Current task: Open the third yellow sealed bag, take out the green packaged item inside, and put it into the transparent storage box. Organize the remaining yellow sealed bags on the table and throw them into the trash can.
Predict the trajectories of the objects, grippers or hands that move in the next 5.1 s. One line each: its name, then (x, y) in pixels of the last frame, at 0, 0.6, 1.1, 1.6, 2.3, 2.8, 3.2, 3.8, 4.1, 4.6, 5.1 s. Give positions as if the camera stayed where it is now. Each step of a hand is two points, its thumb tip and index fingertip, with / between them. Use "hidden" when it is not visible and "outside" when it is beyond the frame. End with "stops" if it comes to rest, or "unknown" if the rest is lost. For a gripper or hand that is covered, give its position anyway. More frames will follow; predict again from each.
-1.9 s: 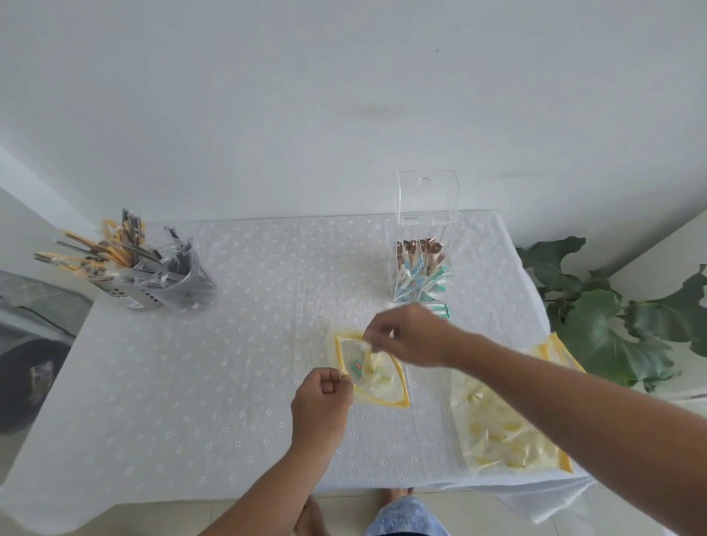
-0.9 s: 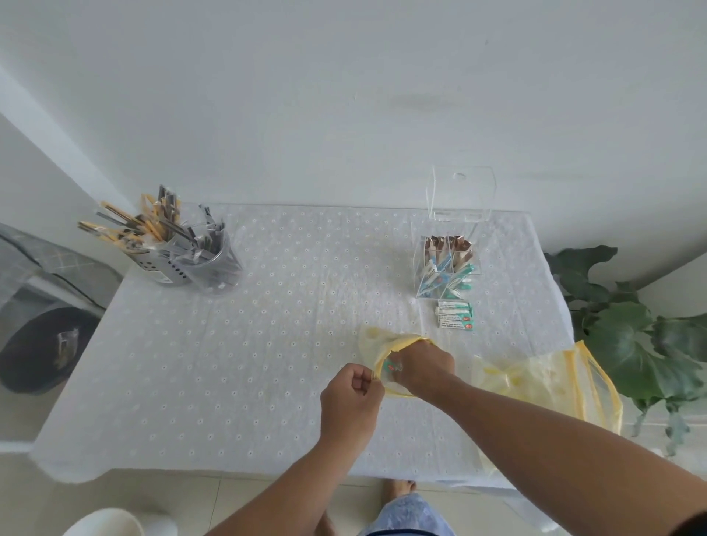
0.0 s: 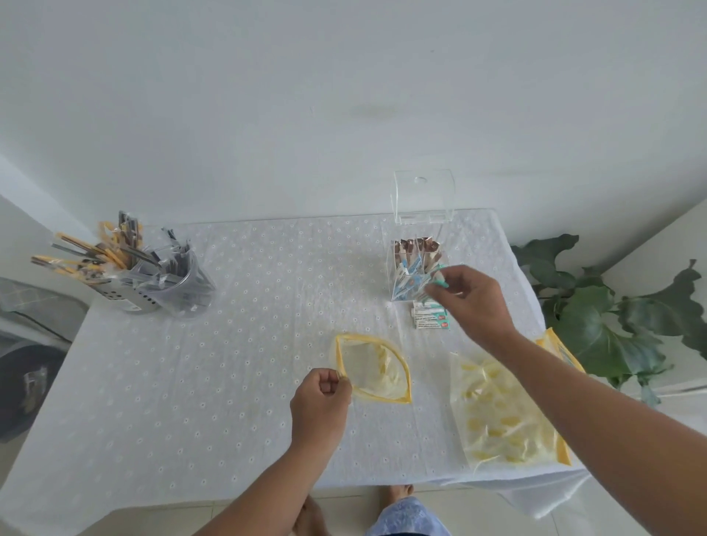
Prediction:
yellow zip bag: (373, 368) (366, 372) (369, 364) (374, 355) (413, 408) (442, 413) (439, 414) (433, 413) (433, 421) (454, 418) (454, 418)
green and white sachet: (435, 282) (436, 246) (435, 268) hidden hidden hidden hidden hidden hidden hidden hidden
left hand: (343, 381)/(344, 381) (336, 385)/(336, 384) (344, 369)/(343, 369) (362, 352)/(359, 353) (393, 456)/(398, 394) (419, 451)/(435, 386) (420, 452)/(431, 380) (418, 431)/(430, 388) (373, 384)/(384, 352) (331, 366)/(334, 348) (322, 367)/(317, 345)
right hand: (428, 291)/(433, 284) (433, 250)/(437, 245) (432, 256)/(439, 247) (371, 390)/(395, 344) (435, 430)/(444, 421) (501, 421)/(507, 404) (498, 427)/(489, 385) (461, 413)/(459, 410) (434, 370)/(428, 369) (433, 336)/(425, 328) (434, 331)/(420, 313)

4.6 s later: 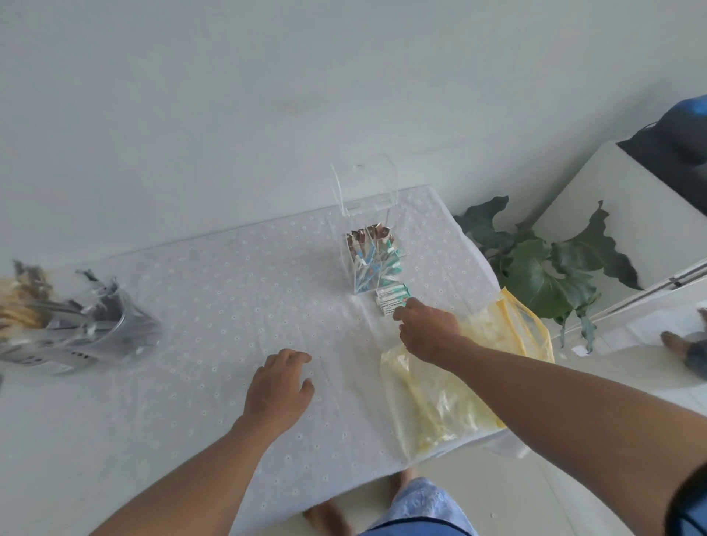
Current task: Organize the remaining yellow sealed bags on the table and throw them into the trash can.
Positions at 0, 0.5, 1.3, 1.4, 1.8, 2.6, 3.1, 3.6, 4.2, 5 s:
small bunch of green and white sachets: (391, 293) (393, 293) (405, 282) (409, 259) (393, 226) (396, 241) (395, 258) hidden hidden hidden
small bunch of green and white sachets: (391, 306) (391, 306) (391, 306) (391, 306) (391, 306) (391, 306) (391, 306) (386, 293) (398, 271) (386, 238)
left hand: (309, 375)/(308, 356) (300, 379)/(290, 357) (310, 367)/(294, 348) (312, 365)/(297, 346) (311, 369)/(294, 351) (313, 372)/(298, 359) (304, 385)/(291, 365) (298, 387)/(285, 371) (305, 372)/(285, 349) (299, 374)/(278, 352)
right hand: (404, 321)/(395, 314) (403, 315)/(387, 300) (404, 278)/(403, 267) (412, 259)/(409, 251) (395, 227)/(395, 224) (401, 243)/(394, 242) (410, 246)/(401, 240) (402, 305)/(384, 283) (396, 281)/(391, 275) (393, 236)/(382, 231)

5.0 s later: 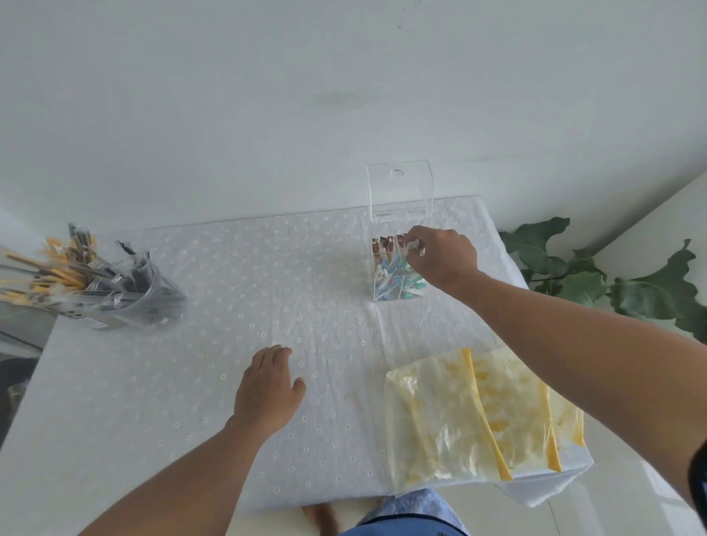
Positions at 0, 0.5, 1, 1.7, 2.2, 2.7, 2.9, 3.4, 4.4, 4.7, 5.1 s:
small bunch of green and white sachets: (412, 250) (414, 259) (410, 279) hidden hidden hidden hidden hidden hidden hidden hidden
clear storage box lid: (400, 188) (400, 188) (400, 188) (400, 188) (396, 186) (398, 188) (399, 201) (403, 227) (404, 244) stops
left hand: (300, 374)/(285, 348) (303, 375)/(289, 348) (305, 372)/(294, 346) (296, 372)/(286, 350) (291, 373)/(281, 351) (291, 364)/(278, 341) (293, 366)/(281, 341) (286, 375)/(276, 348) (265, 400)/(266, 370) (288, 387)/(289, 359) (323, 382)/(326, 357)
right hand: (419, 249)/(408, 242) (427, 253)/(422, 248) (409, 264)/(411, 267) (397, 169)/(423, 150) (361, 172)/(406, 180) (369, 182)/(414, 161) (370, 200)/(413, 170) (375, 251)/(409, 211) (393, 281)/(415, 248) (403, 292)/(416, 246) (511, 315)/(538, 280)

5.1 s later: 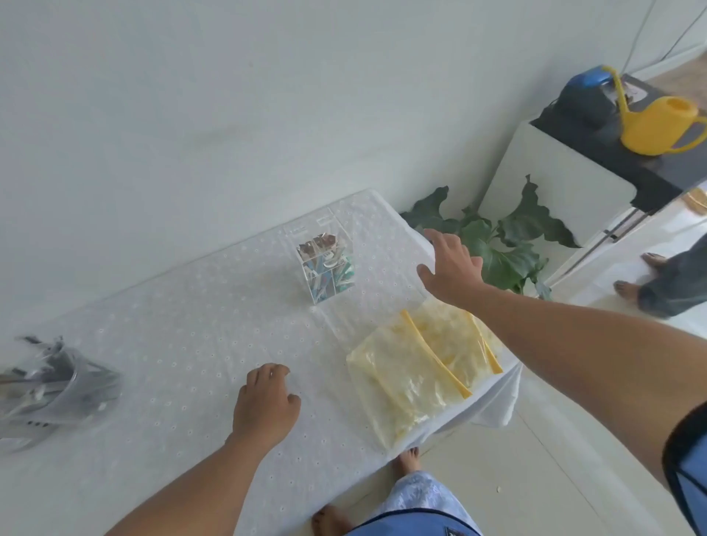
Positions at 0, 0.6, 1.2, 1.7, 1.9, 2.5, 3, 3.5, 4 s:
yellow zip bag: (407, 376) (407, 376) (382, 398) (313, 441) (272, 478) outside outside outside outside
pair of yellow patterned zip bags: (457, 337) (460, 329) (417, 353) (321, 398) (273, 437) outside outside outside outside
left hand: (291, 389)/(286, 367) (363, 384)/(352, 365) (379, 387)/(354, 378) (295, 435)/(275, 439) (248, 480)/(231, 487) outside outside outside outside
right hand: (420, 265)/(428, 231) (476, 313)/(501, 311) (415, 381)/(418, 350) (321, 433)/(334, 421) (271, 469)/(275, 459) outside outside outside outside

